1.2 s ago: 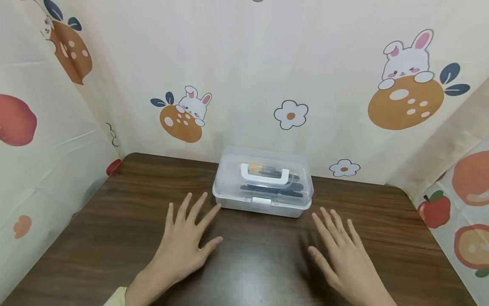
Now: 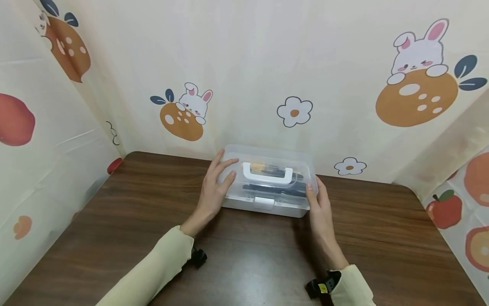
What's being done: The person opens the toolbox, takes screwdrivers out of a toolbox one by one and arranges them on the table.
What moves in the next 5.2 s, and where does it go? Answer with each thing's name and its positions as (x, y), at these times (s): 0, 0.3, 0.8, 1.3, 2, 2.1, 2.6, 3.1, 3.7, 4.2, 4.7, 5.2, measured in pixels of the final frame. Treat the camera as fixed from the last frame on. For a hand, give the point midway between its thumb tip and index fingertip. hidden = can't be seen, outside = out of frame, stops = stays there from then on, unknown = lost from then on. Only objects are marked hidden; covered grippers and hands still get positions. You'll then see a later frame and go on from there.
clear plastic toolbox with white base: (267, 183) (267, 183) (262, 196) (261, 227) (263, 242) stops
left hand: (237, 167) (236, 169) (238, 203) (271, 270) outside outside (289, 300) stops
right hand: (312, 179) (311, 180) (307, 180) (297, 180) (293, 184) (298, 189) (294, 217) (287, 234) (295, 231) (296, 242) (304, 245) (302, 254)

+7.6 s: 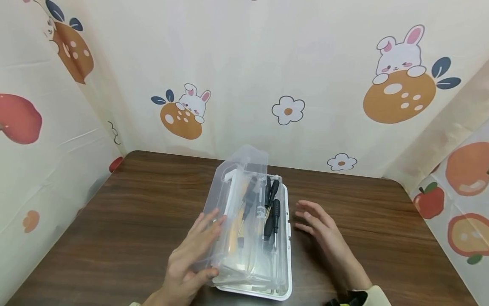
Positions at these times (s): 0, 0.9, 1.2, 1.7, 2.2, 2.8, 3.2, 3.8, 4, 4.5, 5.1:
clear plastic toolbox with white base: (249, 229) (227, 232) (224, 232) (220, 233) stops
large black screwdriver: hidden (255, 222) (255, 222) (255, 222) (255, 222) (255, 222) (255, 222) (226, 228) (226, 228) (222, 227) (277, 188)
left hand: (218, 252) (145, 241) (134, 243) (122, 244) (144, 245) (159, 225) (164, 214) stops
right hand: (303, 208) (283, 206) (283, 206) (283, 207) (283, 207) (282, 205) (271, 193) (231, 235) (230, 235) (225, 229) (273, 193)

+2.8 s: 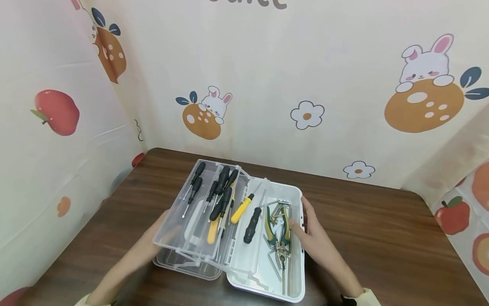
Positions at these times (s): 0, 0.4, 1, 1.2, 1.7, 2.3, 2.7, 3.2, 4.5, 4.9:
large black screwdriver: (254, 218) (254, 218) (250, 227) (249, 228) (243, 225) (296, 191) (331, 196) (331, 212) hidden hidden
left hand: (178, 218) (183, 208) (182, 210) (182, 210) (182, 210) (181, 210) (180, 209) (176, 207) stops
right hand: (297, 208) (287, 194) (246, 232) (245, 233) (241, 227) (289, 195) (321, 195) (322, 210) (310, 194) (297, 188)

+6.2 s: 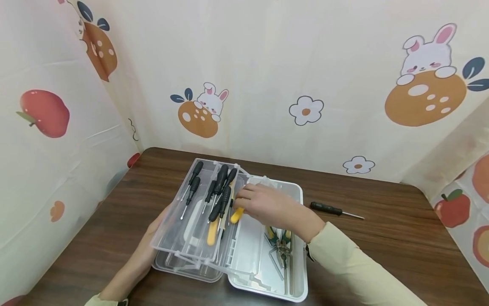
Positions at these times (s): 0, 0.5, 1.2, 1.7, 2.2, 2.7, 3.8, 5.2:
yellow screwdriver: (242, 207) (241, 206) (260, 198) (284, 194) (317, 200) (327, 213) (325, 227) hidden
right hand: (240, 213) (241, 211) (261, 204) (284, 198) (310, 203) (322, 215) (319, 229) (243, 191)

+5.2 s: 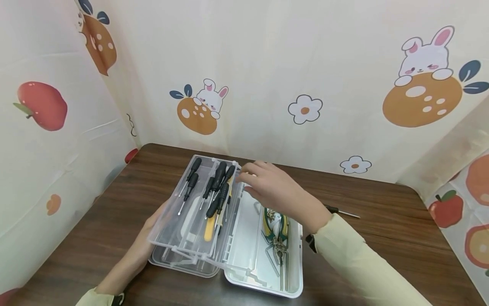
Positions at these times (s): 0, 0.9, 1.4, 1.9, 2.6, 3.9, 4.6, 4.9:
small black screwdriver: (221, 201) (220, 206) (220, 205) (218, 205) (251, 197) (325, 229) (321, 234) (321, 234)
right hand: (241, 188) (223, 196) (226, 197) (224, 197) (259, 196) (332, 233) (330, 238) (328, 238)

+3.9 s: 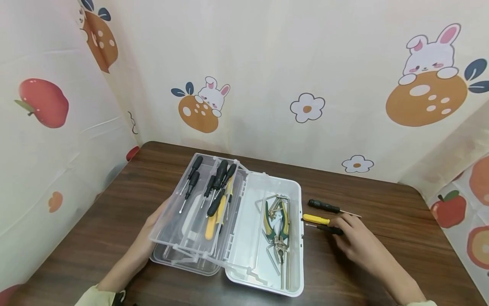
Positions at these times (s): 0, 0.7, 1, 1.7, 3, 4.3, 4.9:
small black screwdriver: (228, 175) (228, 175) (228, 175) (228, 175) (227, 177) (221, 178) (244, 178)
right hand: (333, 233) (331, 238) (330, 237) (310, 206) (226, 173) (222, 171) (255, 169)

